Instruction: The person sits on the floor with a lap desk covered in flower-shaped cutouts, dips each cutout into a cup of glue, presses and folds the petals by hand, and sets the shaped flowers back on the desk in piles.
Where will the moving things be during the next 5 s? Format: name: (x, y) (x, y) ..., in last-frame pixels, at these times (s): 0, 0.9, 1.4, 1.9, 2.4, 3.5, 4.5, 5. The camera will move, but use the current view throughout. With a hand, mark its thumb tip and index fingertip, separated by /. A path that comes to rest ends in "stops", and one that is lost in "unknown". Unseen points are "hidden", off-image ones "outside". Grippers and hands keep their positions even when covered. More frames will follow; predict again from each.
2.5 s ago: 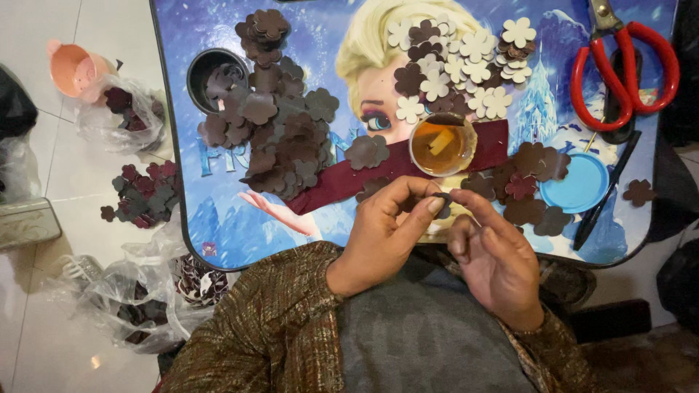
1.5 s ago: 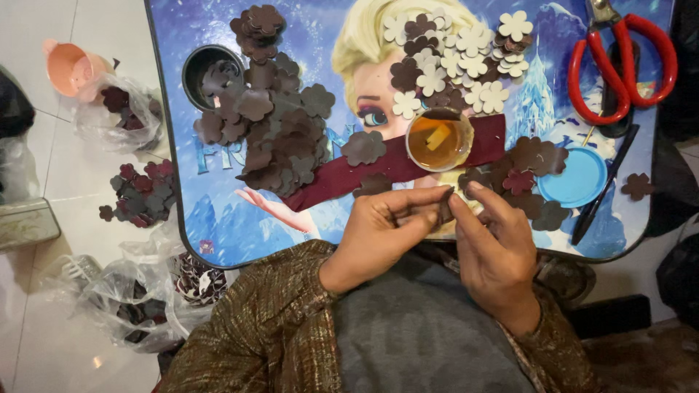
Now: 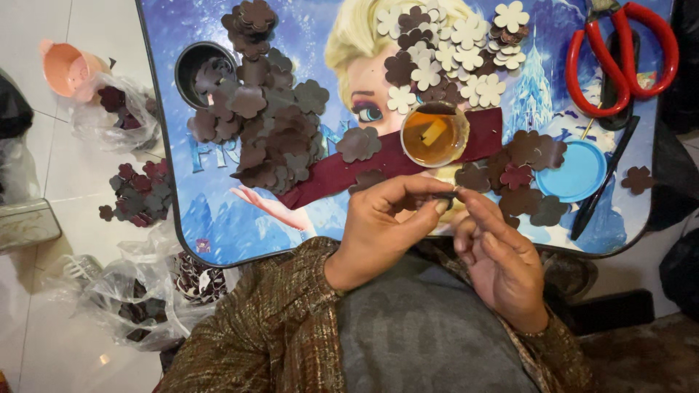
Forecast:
dark brown layered flower: (448, 200) (472, 180) stops
small brown flower cutout with white back: hidden hidden hidden (488, 124) (381, 163) (377, 157) (380, 161) (388, 176)
left hand: (436, 206)/(444, 184) (465, 215)/(478, 190) (416, 211)/(416, 203) (401, 183)/(402, 152) (368, 162)/(369, 151) (368, 167)/(369, 139) (367, 168)/(368, 136) (372, 183)/(380, 145)
right hand: (491, 240)/(473, 203) (517, 201)/(539, 152) (481, 100)/(520, 20) (512, 126)/(584, 40) (414, 167)/(426, 134) (413, 165)/(436, 134) (409, 221)/(419, 198) (419, 192)/(391, 175)

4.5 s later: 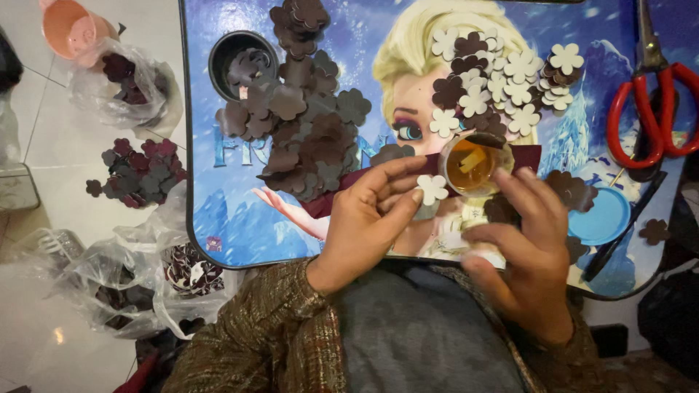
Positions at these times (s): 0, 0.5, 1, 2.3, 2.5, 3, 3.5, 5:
small brown flower cutout with white back: (431, 189) (444, 208) (440, 209) (424, 222) (431, 220) (437, 220) (441, 229) (390, 227)
left hand: (417, 195)/(420, 161) (426, 213)/(438, 175) (420, 213)/(428, 167) (268, 113)/(257, 90) (260, 109)/(251, 101) (285, 125)/(270, 106) (275, 131)/(270, 122) (362, 191)/(361, 186)
right hand: (457, 255)/(470, 233) (469, 226)/(447, 208) (466, 222)/(445, 212) (443, 230)/(469, 181) (450, 228)/(477, 185) (458, 227)/(481, 187) (458, 239)/(490, 195) (404, 230)/(403, 186)

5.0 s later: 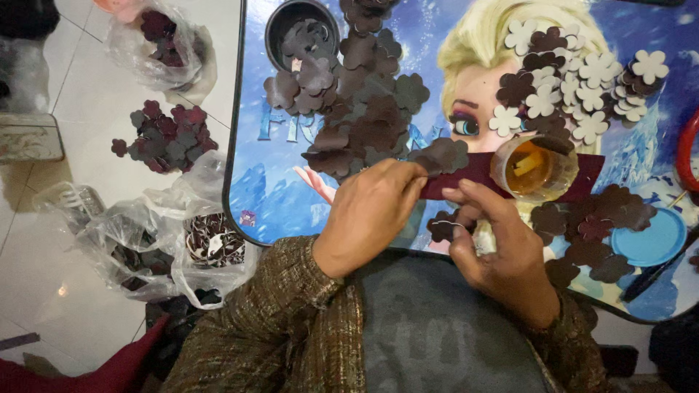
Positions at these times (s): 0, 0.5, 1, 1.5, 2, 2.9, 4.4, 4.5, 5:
small brown flower cutout with white back: (446, 223) (425, 211) (423, 211) (476, 226) (510, 222) (497, 213) (495, 215) (494, 215) (499, 212)
large dark brown flower cutout: hidden hidden hidden (446, 173) (478, 218) (490, 217) (490, 219) (489, 219) (496, 213)
left hand: (421, 182)/(419, 177) (415, 177)/(413, 172) (324, 134)/(326, 124) (429, 184)/(430, 149) (468, 209)/(495, 192) (476, 217)/(483, 167) (476, 219)/(480, 161) stops
right hand: (458, 227)/(469, 182) (434, 212)/(439, 164) (429, 210)/(439, 151) (505, 228)/(555, 168) (542, 224)/(583, 172) (521, 211)/(563, 163) (507, 222)/(553, 160) (508, 222)/(552, 160) (515, 218)/(555, 162)

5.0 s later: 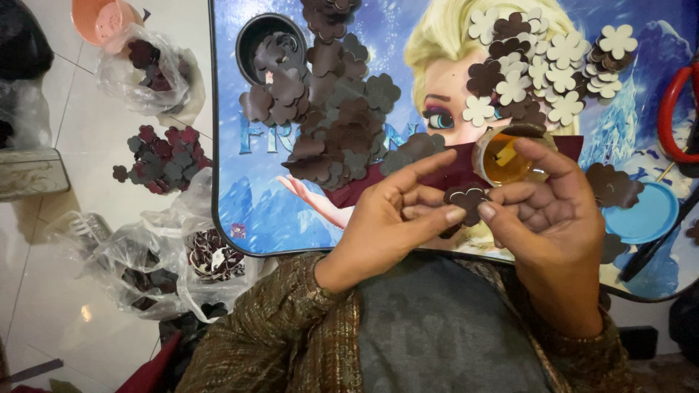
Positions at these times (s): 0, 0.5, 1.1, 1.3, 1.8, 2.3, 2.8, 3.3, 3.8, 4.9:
small brown flower cutout with white back: (470, 203) (467, 212) (467, 204) (468, 203) (433, 105) (377, 9) stops
large dark brown flower cutout: (466, 204) (465, 214) (463, 208) (465, 206) (433, 107) (377, 11) stops
small brown flower cutout with white back: hidden hidden hidden hidden hidden hidden (584, 103) (584, 146) (422, 138) (479, 196)
left hand: (450, 214)/(449, 155) (452, 224)/(456, 160) (450, 212)/(449, 158) (450, 209)/(449, 155) (411, 108)/(414, 61) (403, 39)/outside (462, 176)/(471, 126) (490, 189)/(497, 136) (414, 142)/(415, 107) (461, 194)/(472, 149)
right hand: (487, 208)/(521, 148) (483, 208)/(515, 143) (474, 216)/(525, 134) (474, 216)/(522, 140) (501, 223)/(577, 136) (605, 124)/(682, 46) (588, 110)/(661, 37) (615, 168)/outside (487, 191)/(518, 156) (515, 226)/(506, 203)

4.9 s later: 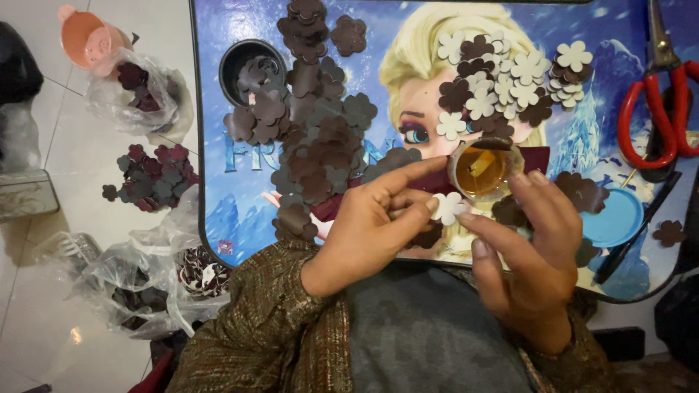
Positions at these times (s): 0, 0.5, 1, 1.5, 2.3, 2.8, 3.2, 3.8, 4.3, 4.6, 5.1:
large dark brown flower cutout: (380, 175) (380, 175) (380, 175) (380, 175) (380, 175) (380, 175) (380, 175) (382, 175) (411, 203) (434, 222) (434, 238)
small brown flower cutout with white back: (448, 209) (445, 208) (441, 211) (445, 206) (439, 228) (448, 213) (448, 213) (451, 219) (449, 230) (451, 234) (434, 252)
left hand: (430, 207)/(441, 164) (432, 204)/(438, 157) (431, 205)/(432, 148) (431, 203)/(433, 149) (427, 217)/(447, 160) (116, 136)/(79, 62) (277, 209)/(264, 192) (372, 203)/(372, 181) (377, 200)/(399, 186) (408, 219)/(427, 209) (413, 223)/(436, 236)
right hand: (482, 236)/(471, 215) (471, 229)/(450, 210) (470, 226)/(452, 206) (465, 233)/(448, 218) (460, 227)/(488, 188) (470, 225)/(501, 189) (470, 220)/(499, 190) (470, 225)/(502, 193) (471, 239)/(503, 193) (474, 237)/(498, 182) (450, 257)/(457, 189)

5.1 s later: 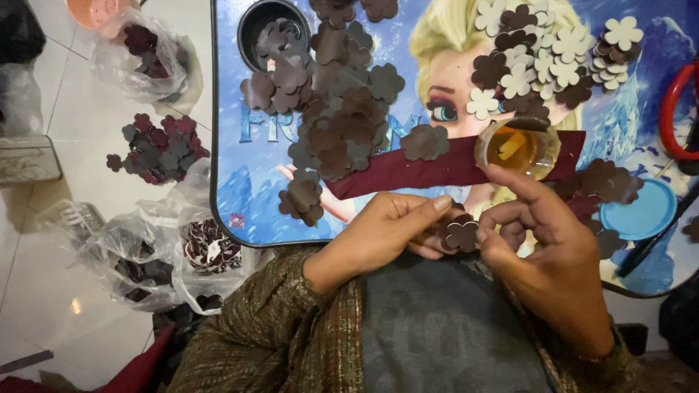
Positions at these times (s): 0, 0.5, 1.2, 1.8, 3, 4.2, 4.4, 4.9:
large dark brown flower cutout: (454, 222) (453, 224) (459, 218) (460, 213) (469, 213) (469, 208) (471, 213) (484, 216)
small brown flower cutout with white back: (463, 234) (456, 230) (462, 215) (464, 210) (473, 209) (474, 207) (475, 212) (486, 217)
left hand: (441, 203)/(462, 218) (440, 207)/(458, 220) (452, 221)/(461, 197) (450, 215)/(457, 184) (455, 234)/(463, 178) (462, 210)/(466, 172) (466, 216)/(471, 175) (474, 227)/(486, 180)
right hand: (480, 239)/(493, 168) (474, 231)/(490, 163) (480, 225)/(508, 164) (479, 217)/(502, 157) (488, 212)/(513, 151) (521, 204)/(544, 152) (499, 215)/(526, 155) (500, 220)/(545, 144)

